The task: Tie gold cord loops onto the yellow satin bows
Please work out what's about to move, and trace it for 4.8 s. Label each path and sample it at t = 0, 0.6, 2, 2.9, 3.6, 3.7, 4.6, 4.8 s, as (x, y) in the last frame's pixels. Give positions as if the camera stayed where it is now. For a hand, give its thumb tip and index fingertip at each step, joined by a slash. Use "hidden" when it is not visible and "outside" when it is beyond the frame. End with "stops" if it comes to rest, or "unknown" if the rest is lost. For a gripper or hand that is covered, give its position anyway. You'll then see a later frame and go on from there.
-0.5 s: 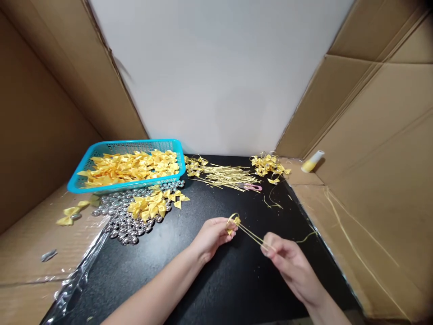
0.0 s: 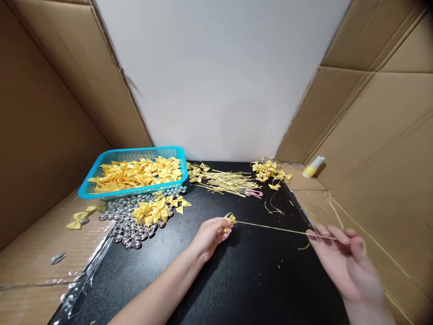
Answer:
yellow satin bow: (229, 223) (232, 222) (240, 231) (233, 227) stops
gold cord: (272, 228) (266, 243) (238, 249) (236, 234) stops
left hand: (234, 222)/(230, 222) (236, 220)/(230, 222) (241, 235)/(239, 237) (238, 226)/(229, 227) (238, 227)/(237, 227) (238, 227)/(237, 226) (239, 229)/(240, 230) (239, 227)/(239, 226)
right hand: (354, 235)/(346, 235) (297, 229)/(292, 223) (240, 223)/(237, 222) (244, 228)/(239, 234) (244, 227)/(239, 235) stops

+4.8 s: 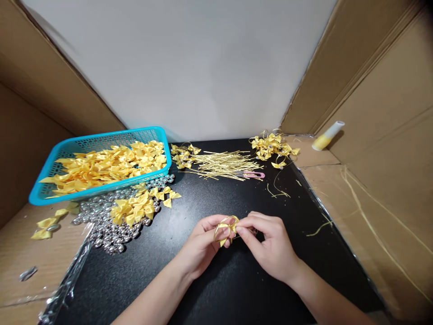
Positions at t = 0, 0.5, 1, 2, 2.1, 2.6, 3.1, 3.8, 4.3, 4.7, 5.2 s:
left hand: (234, 230)/(235, 224) (233, 231)/(231, 221) (233, 230)/(225, 227) (235, 231)/(233, 224) (235, 231)/(234, 224) (235, 234)/(236, 227) (233, 234)/(235, 228) (233, 235)/(235, 223) (233, 233)/(233, 219) (232, 234)/(228, 225) (233, 232)/(225, 233)

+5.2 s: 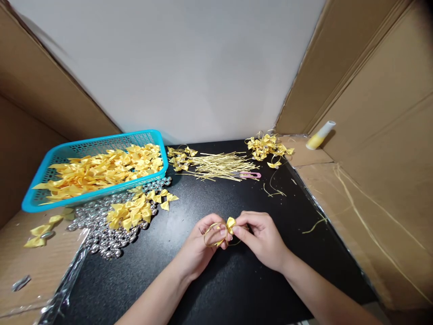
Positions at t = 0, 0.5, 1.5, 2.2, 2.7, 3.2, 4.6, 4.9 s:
yellow satin bow: (229, 227) (227, 231) (226, 229) (225, 229) (226, 231) (226, 235) (224, 221) (223, 221)
left hand: (230, 232)/(222, 233) (231, 234)/(232, 230) (227, 231)/(229, 227) (237, 231)/(235, 223) (237, 233)/(238, 223) (240, 235)/(242, 226) (229, 226)/(229, 214) (228, 223)/(225, 212)
right hand: (232, 228)/(231, 240) (232, 229)/(233, 241) (234, 225)/(236, 233) (235, 226)/(230, 223) (235, 226)/(232, 231) (236, 226)/(234, 236) (231, 229)/(231, 237) (234, 226)/(233, 234)

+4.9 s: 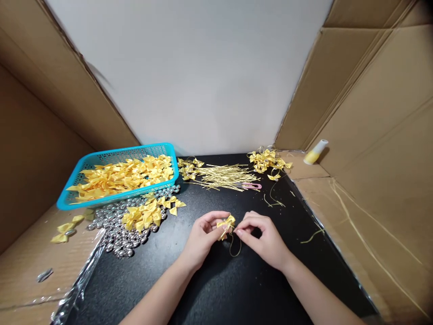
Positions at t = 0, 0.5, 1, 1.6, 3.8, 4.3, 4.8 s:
yellow satin bow: (227, 225) (228, 228) (229, 229) (229, 228) (239, 236) (239, 234) (242, 234)
gold cord: (235, 253) (234, 254) (261, 216) (295, 238) (312, 226) (314, 252) (271, 256)
left hand: (232, 226)/(229, 218) (236, 229)/(231, 232) (236, 230)/(236, 228) (236, 229)/(235, 224) (235, 236)/(243, 231) (243, 238)/(242, 236) (239, 236)/(239, 236)
right hand: (237, 230)/(235, 237) (237, 227)/(237, 231) (310, 210)/(311, 212) (415, 278)/outside unknown

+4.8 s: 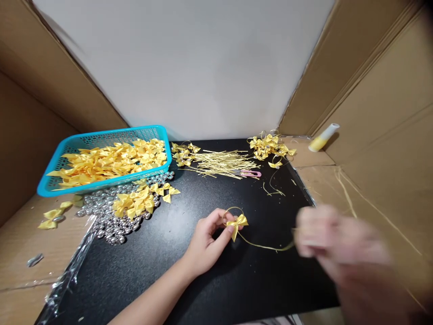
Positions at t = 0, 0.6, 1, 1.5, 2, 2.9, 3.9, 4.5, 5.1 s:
gold cord: (267, 247) (237, 230) (231, 202) (230, 202) (231, 203) (229, 204) (228, 207) (224, 206) (224, 210)
left hand: (234, 226)/(234, 226) (232, 222)/(230, 214) (233, 221)/(231, 219) (235, 221)/(234, 221) (235, 221)/(234, 221) (235, 223)/(232, 227) (232, 226)/(232, 228) (230, 225)/(228, 229) (230, 224)/(228, 227)

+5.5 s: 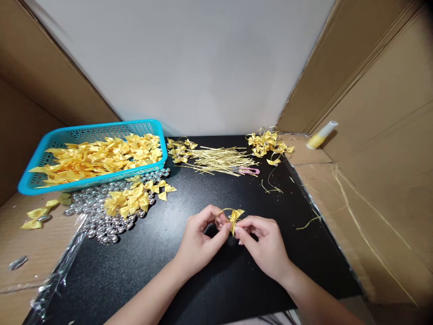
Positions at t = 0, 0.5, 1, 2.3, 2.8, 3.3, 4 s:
gold cord: (224, 209) (225, 213) (225, 217) (230, 208) (230, 209) (237, 226) (230, 230)
left hand: (229, 225)/(226, 226) (226, 223)/(228, 227) (226, 222)/(227, 226) (228, 223)/(224, 234) (230, 226)/(225, 235) (227, 219)/(222, 229) (229, 221)/(224, 230)
right hand: (235, 229)/(233, 235) (236, 229)/(234, 235) (235, 229)/(233, 234) (232, 230)/(234, 233) (233, 229)/(230, 233) (242, 221)/(238, 219) (235, 212)/(233, 221)

